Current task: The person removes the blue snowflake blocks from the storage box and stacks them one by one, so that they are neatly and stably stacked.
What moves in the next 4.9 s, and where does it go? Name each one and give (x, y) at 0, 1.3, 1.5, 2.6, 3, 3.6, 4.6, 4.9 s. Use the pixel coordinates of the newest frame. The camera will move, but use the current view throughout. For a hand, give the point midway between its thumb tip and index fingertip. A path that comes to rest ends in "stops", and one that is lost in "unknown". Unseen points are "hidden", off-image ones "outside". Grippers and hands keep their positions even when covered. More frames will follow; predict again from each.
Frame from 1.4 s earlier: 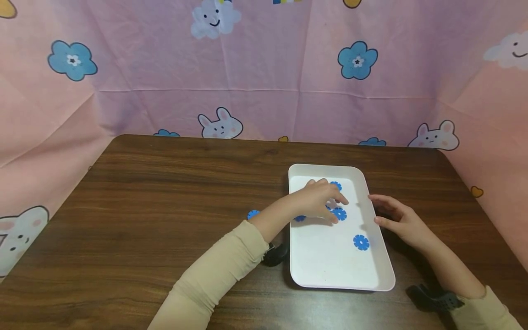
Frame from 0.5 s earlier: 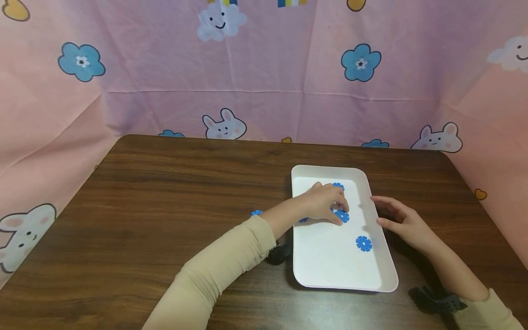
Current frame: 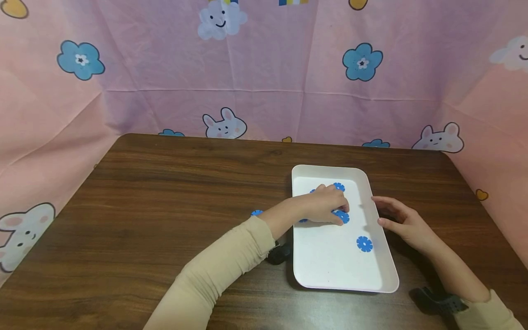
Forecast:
blue snowflake block: (342, 217) (341, 211) (339, 211) (304, 210) (288, 208) (266, 209) (259, 215) (259, 216)
left hand: (337, 219) (336, 212) (333, 212) (299, 212) (282, 210) (261, 211) (253, 218) (253, 218)

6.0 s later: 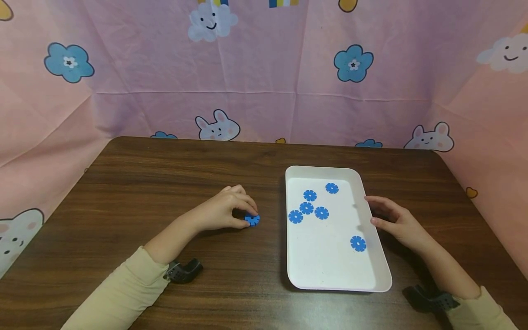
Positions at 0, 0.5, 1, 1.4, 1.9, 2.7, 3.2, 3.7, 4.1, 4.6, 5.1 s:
left hand: (246, 222) (249, 216) (274, 212) (296, 212) (315, 212) (319, 216) (318, 217) (316, 217) (317, 219) (318, 217) (314, 210)

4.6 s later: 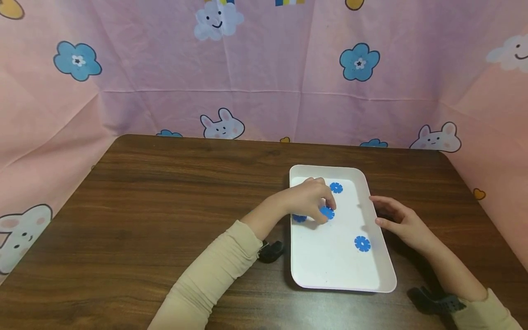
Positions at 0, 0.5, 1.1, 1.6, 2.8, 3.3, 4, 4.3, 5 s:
blue snowflake block: (327, 213) (322, 207) (310, 205) (287, 203) (258, 214) stops
left hand: (322, 216) (317, 210) (304, 207) (281, 205) (253, 217) (252, 219) (251, 218) (251, 218) (256, 213)

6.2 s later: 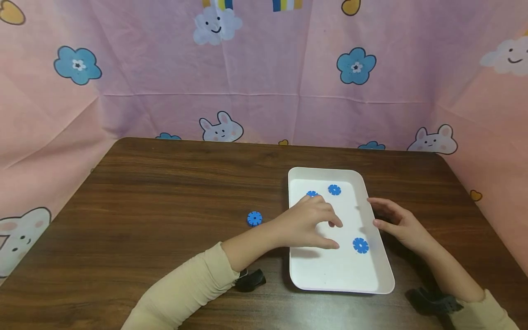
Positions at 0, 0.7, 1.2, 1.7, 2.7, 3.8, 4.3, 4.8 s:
blue snowflake block: (361, 246) (361, 246) (361, 246) (361, 246) (358, 251) (361, 248) (344, 239) (317, 233)
left hand: (329, 237) (351, 245) (353, 247) (354, 248) (352, 253) (354, 250) (337, 242) (310, 234)

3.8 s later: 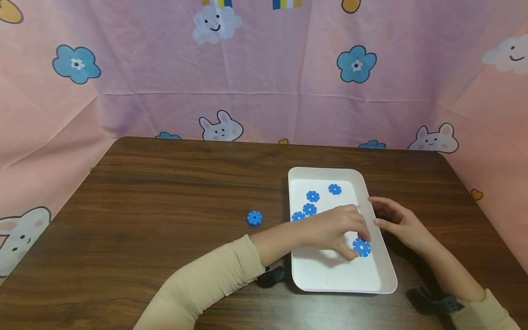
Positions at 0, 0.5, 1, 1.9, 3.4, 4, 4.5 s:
blue snowflake block: (361, 247) (344, 239) (317, 232) (273, 210) (255, 214) stops
left hand: (354, 249) (337, 241) (310, 233) (266, 212) (249, 216) stops

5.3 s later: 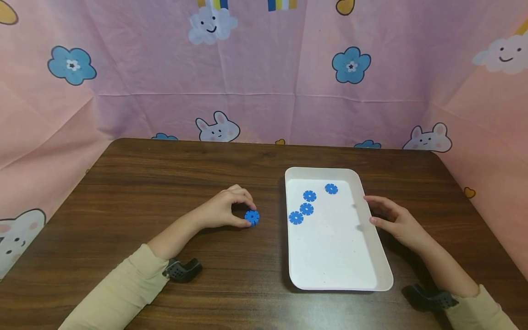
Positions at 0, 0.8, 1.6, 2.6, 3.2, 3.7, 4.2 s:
left hand: (246, 219) (264, 210) (300, 197) (306, 193) (304, 198) stops

